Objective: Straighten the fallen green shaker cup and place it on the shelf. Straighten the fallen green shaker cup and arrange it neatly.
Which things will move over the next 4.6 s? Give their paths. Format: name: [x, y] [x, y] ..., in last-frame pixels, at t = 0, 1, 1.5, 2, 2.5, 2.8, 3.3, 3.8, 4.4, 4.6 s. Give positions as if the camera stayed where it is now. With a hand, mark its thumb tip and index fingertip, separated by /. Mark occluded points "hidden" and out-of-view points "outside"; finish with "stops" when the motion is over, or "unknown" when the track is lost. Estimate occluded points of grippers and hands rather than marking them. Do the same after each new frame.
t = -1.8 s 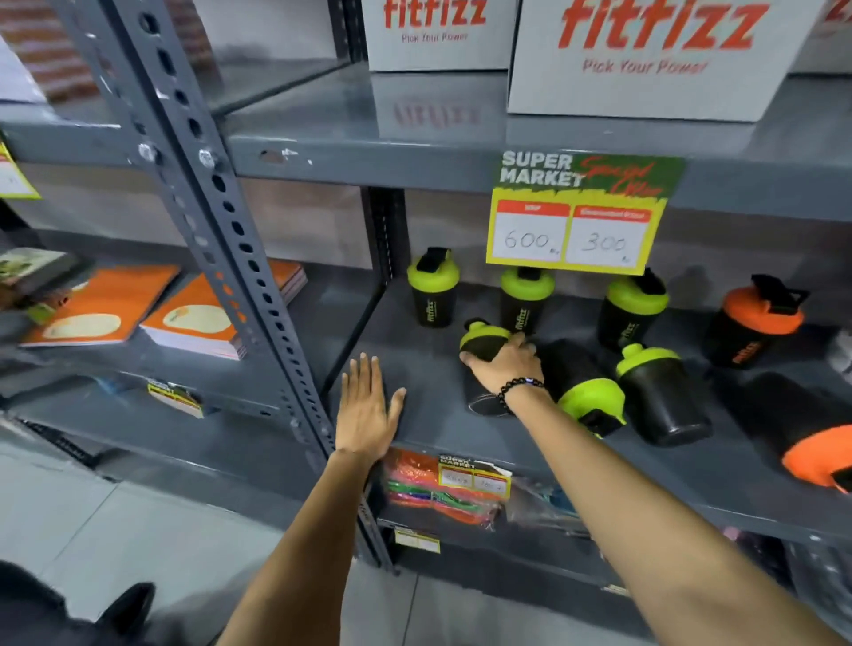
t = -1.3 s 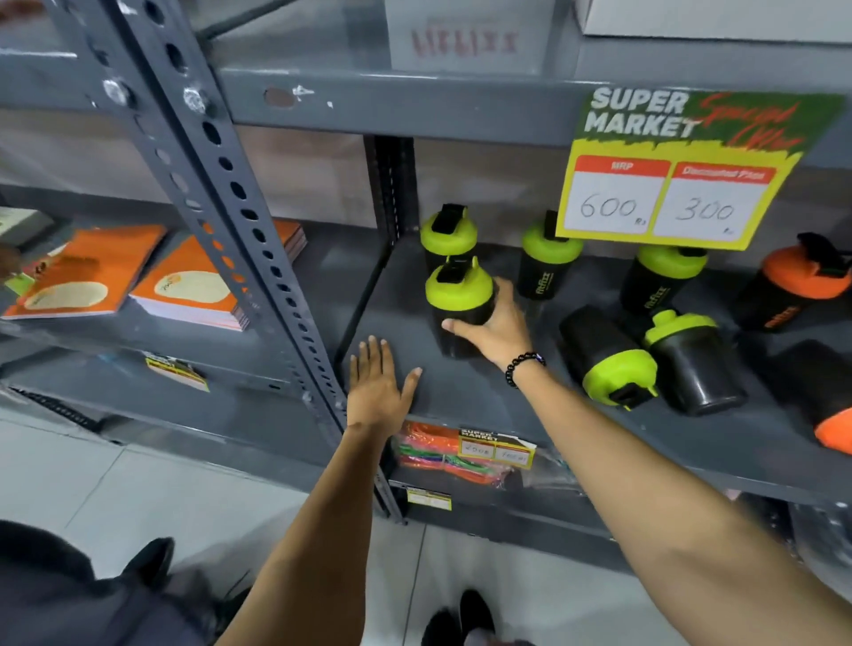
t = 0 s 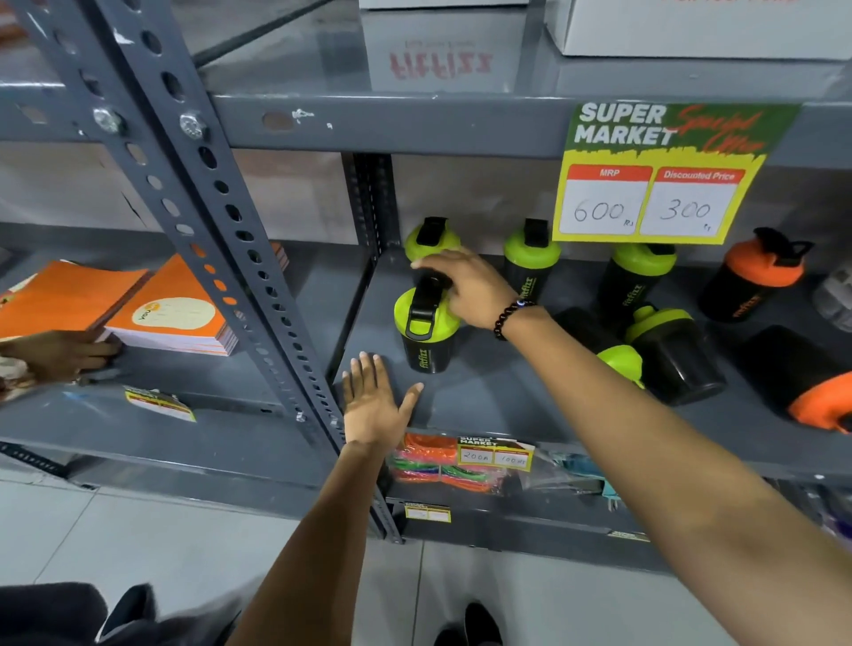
black shaker cup with green lid: [603, 352] [576, 318] [549, 326] [540, 339] stops
black shaker cup with green lid: [674, 354] [674, 354] [674, 354] [674, 354] [678, 350] [675, 351] [678, 335] stops
black shaker cup with orange lid: [796, 380] [796, 380] [796, 380] [796, 380] [796, 380] [796, 380] [796, 380] [796, 380] [796, 380] [777, 350]
left hand: [413, 382]/[371, 353] [510, 411]/[481, 368] [508, 410]/[479, 368] [524, 419]/[497, 377] [625, 419]/[600, 378] [620, 416]/[591, 376] [619, 418]/[591, 376] [619, 416]/[591, 376] [640, 416]/[605, 375] [680, 425]/[645, 381]
right hand: [456, 288]/[416, 265] [571, 350]/[580, 284] [532, 311]/[548, 297] [529, 291]/[570, 289] [653, 356]/[715, 340] [663, 364]/[685, 352] [727, 349]/[729, 320] [706, 306]/[678, 290] [775, 310]/[744, 281] [789, 376]/[839, 324]

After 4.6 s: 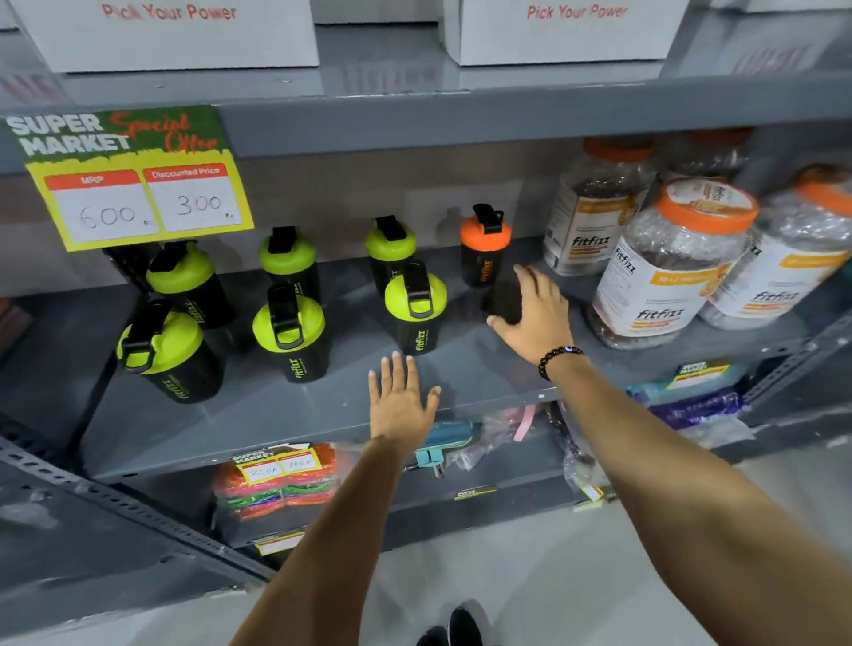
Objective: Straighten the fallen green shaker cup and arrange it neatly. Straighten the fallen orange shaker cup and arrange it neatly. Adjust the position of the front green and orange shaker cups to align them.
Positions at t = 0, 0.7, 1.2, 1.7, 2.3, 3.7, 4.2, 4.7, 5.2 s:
left hand: [433, 385]/[406, 354] [434, 385]/[407, 356] [433, 381]/[402, 353] [441, 348]/[388, 328] [437, 353]/[399, 343] [348, 409]/[316, 389] [201, 412]/[157, 404] [207, 391]/[167, 375] [207, 388]/[168, 374]
right hand: [493, 321]/[518, 272] [501, 284]/[521, 273] [507, 237]/[529, 265] [504, 336]/[514, 306] [500, 343]/[512, 313] [475, 374]/[507, 354] [302, 392]/[339, 354] [284, 383]/[312, 350] [274, 384]/[307, 353]

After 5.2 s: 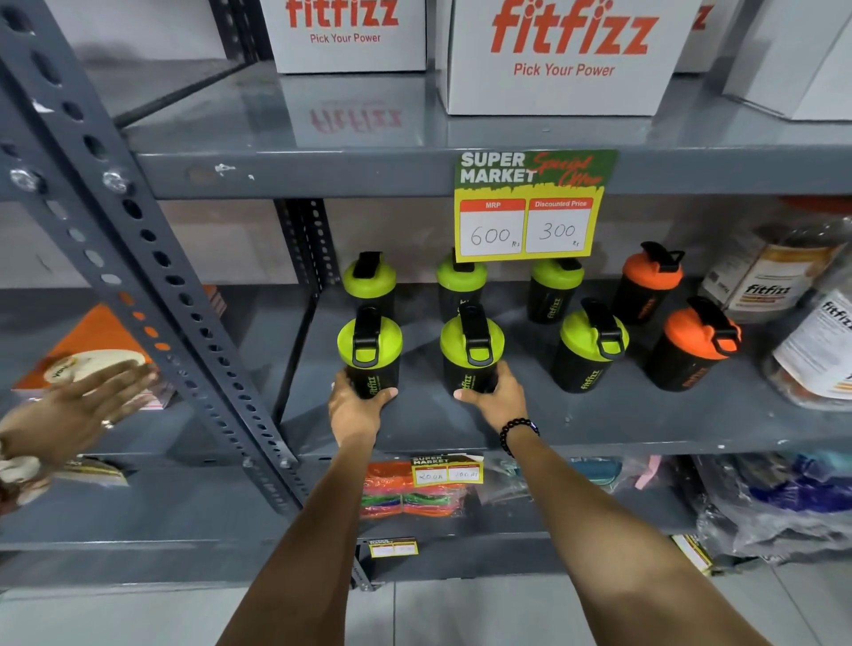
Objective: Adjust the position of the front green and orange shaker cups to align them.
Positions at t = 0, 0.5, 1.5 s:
left hand: [395, 389]/[358, 371] [396, 390]/[358, 373] [398, 407]/[354, 387]

